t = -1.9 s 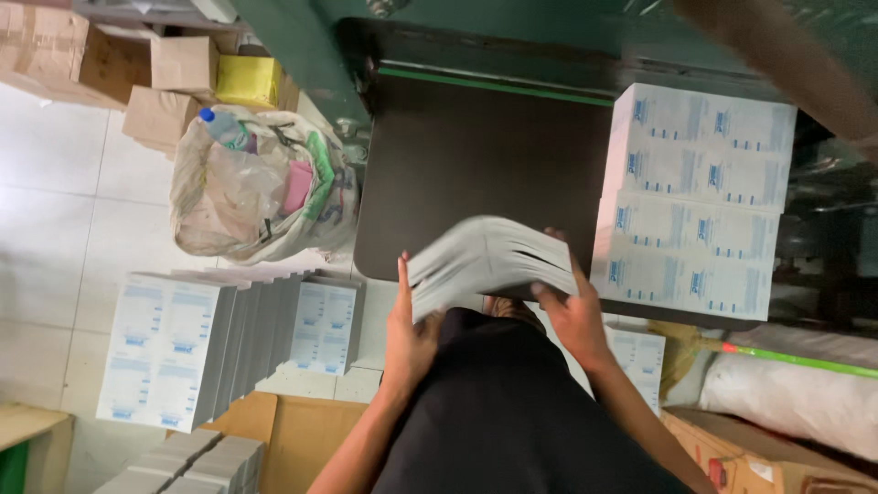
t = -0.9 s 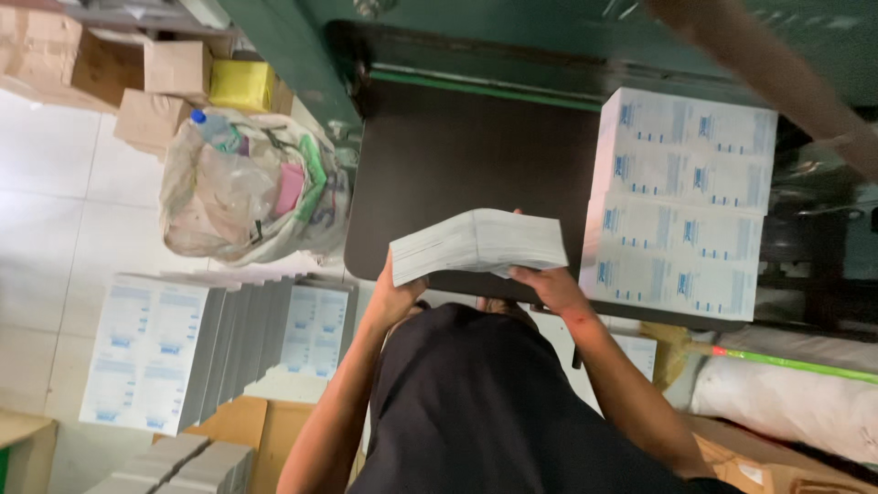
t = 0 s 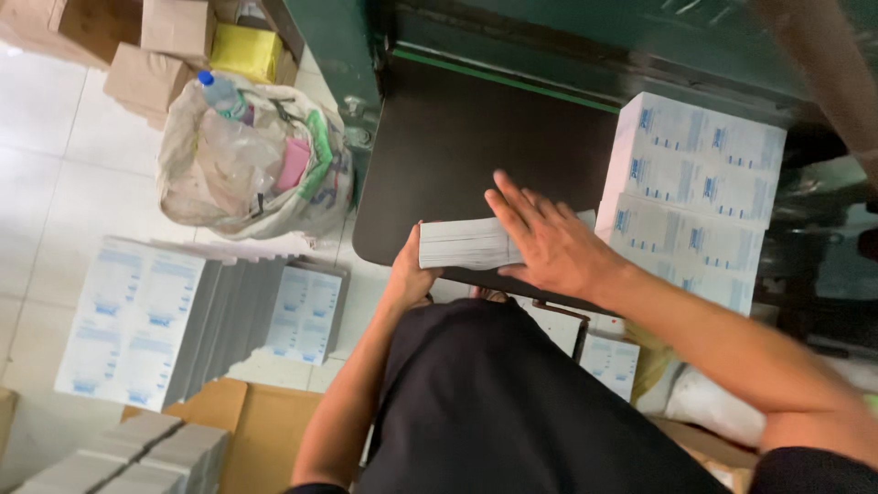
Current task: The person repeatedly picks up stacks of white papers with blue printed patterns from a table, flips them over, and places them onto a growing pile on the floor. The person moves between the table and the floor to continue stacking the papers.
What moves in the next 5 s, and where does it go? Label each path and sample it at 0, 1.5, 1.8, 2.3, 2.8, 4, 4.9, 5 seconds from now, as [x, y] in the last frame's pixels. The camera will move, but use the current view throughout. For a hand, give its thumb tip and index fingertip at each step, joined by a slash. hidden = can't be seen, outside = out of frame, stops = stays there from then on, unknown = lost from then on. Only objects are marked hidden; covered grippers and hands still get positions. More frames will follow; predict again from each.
stack of blue-printed white sheets: [491, 243] [485, 216] [480, 213] [478, 230] [483, 220] [460, 238] [410, 222] [410, 222]
thin stack of blue-printed white sheets: hidden hidden hidden hidden hidden hidden [529, 250] [565, 270]
left hand: [444, 276]/[431, 228] [415, 263]/[381, 214] [415, 251]/[390, 209] [412, 266]/[382, 221] [417, 253]/[403, 207] [415, 236]/[406, 230] [417, 237]/[402, 230] [468, 262]/[448, 250]
right hand: [502, 293]/[490, 203] [547, 247]/[565, 219] [552, 238]/[568, 212] [553, 254]/[583, 213] [546, 255]/[560, 213] [534, 250]/[551, 245] [609, 278]/[626, 259] [656, 304]/[670, 287]

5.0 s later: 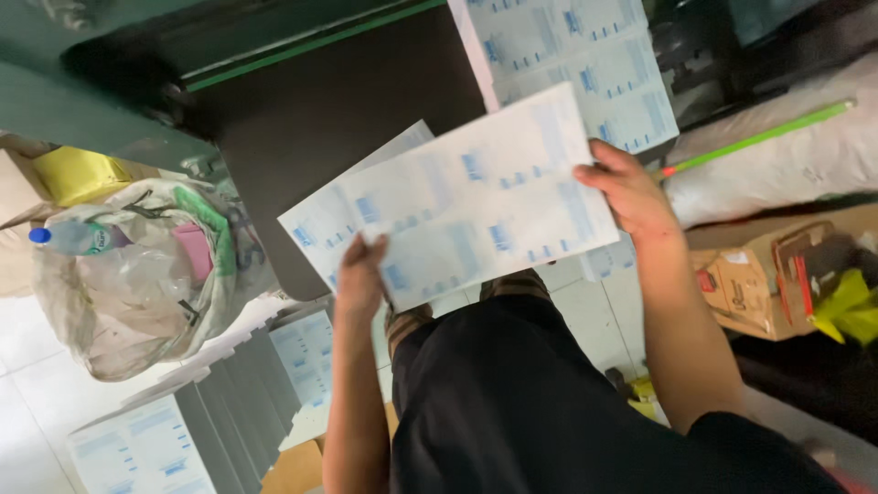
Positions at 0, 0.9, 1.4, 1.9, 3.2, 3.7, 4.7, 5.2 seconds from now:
thick stack of blue-printed white sheets: [604, 92] [604, 92] [604, 92] [604, 92] [597, 104] [615, 127] [639, 153] [667, 87]
thin stack of blue-printed white sheets: [473, 196] [587, 107] [595, 102] [609, 88] hidden hidden hidden hidden
left hand: [386, 246]/[367, 243] [513, 139]/[488, 145] [544, 121]/[532, 146] [545, 118]/[533, 141] [544, 169]/[520, 153] [555, 187]/[534, 172] [602, 179]/[567, 191] [620, 168]/[581, 132]
right hand: [565, 178]/[571, 151] [660, 82]/[659, 80] [662, 90]/[662, 99] [584, 85]/[603, 34] [667, 104]/[669, 102] [692, 128]/[687, 120] [705, 140]/[690, 137] [718, 126]/[720, 93]

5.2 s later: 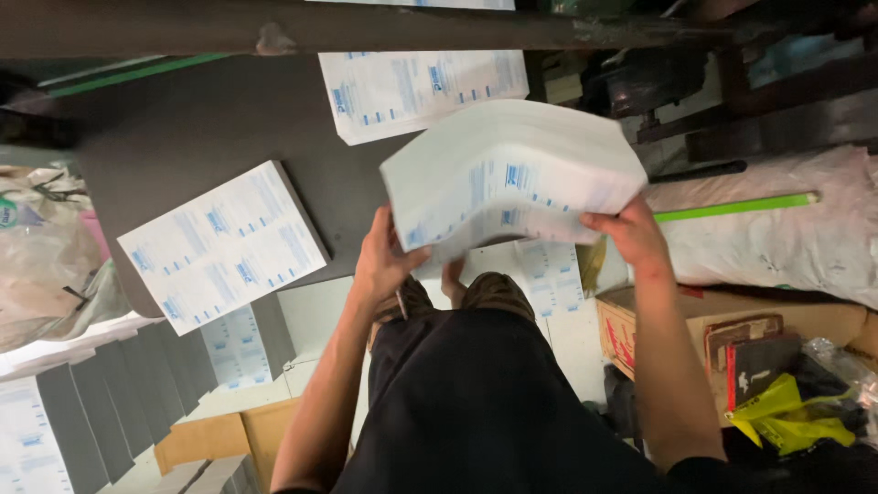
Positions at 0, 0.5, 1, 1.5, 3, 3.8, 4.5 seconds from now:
thick stack of blue-printed white sheets: [510, 176] [492, 178] [491, 175] [481, 193] [494, 198] [263, 409] [227, 360]
left hand: [431, 261]/[404, 212] [410, 253]/[365, 192] [422, 237]/[377, 193] [401, 263]/[362, 208] [401, 282]/[380, 242] [260, 474]/[268, 461] [234, 399]/[247, 397]
right hand: [572, 225]/[588, 186] [562, 218]/[586, 181] [545, 186]/[577, 166] [549, 220]/[560, 210] [594, 228]/[597, 196] [256, 361]/[260, 352] [217, 331]/[216, 330]

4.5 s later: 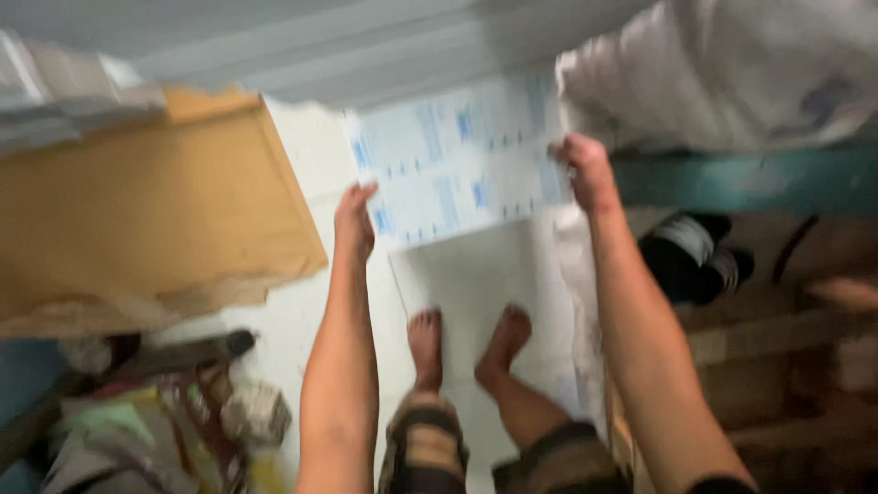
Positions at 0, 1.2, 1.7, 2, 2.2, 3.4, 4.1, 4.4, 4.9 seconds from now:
thick stack of blue-printed white sheets: [460, 162] [517, 172] stops
left hand: [373, 179]/[358, 178] outside outside outside outside outside unknown
right hand: [539, 160]/[542, 159] outside outside outside outside outside outside outside outside

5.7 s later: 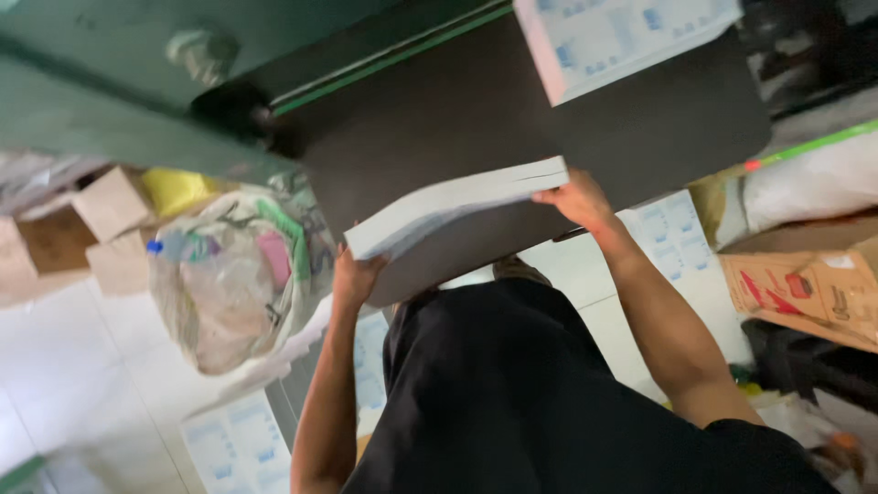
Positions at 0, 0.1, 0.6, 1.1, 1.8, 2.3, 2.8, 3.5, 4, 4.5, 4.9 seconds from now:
stack of blue-printed white sheets: [457, 200] [462, 207] [634, 155] [658, 110] [669, 111] stops
stack of blue-printed white sheets: [669, 237] [669, 237] [669, 237] [669, 237] [669, 237] [669, 237] [669, 237] [691, 236] [717, 233] [798, 315] [709, 339]
left hand: [393, 254]/[369, 236] [402, 259]/[389, 245] [570, 192]/[542, 194] [587, 153]/[580, 159] [509, 312]/[496, 309] [582, 355]/[558, 345] [659, 325]/[648, 321] [646, 324]/[636, 319] [662, 319]/[645, 321] [712, 325]/[701, 315] [617, 329]/[609, 329]
right hand: [531, 201]/[544, 177] [543, 206]/[553, 183] [696, 131]/[720, 118] [766, 109]/[817, 100] [706, 250]/[726, 251] [676, 377]/[688, 382] [718, 330]/[711, 321] [713, 262]/[707, 284] [732, 244]/[737, 247] [798, 327]/[808, 310] [718, 384]/[708, 335]

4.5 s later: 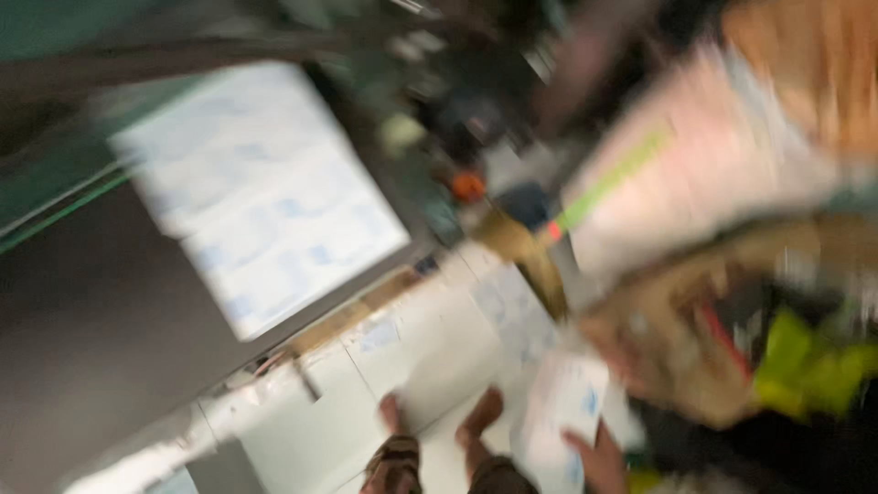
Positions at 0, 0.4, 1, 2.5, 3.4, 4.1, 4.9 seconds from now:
stack of blue-printed white sheets: [562, 419] outside outside outside outside outside outside
left hand: [406, 467]/[403, 453] [318, 487]/[339, 481] outside outside outside outside outside
right hand: [561, 435]/[582, 408] outside/[397, 483] outside [69, 398]/[100, 330] [14, 405]/[47, 331] [85, 373]/[88, 314] [86, 364]/[73, 305]

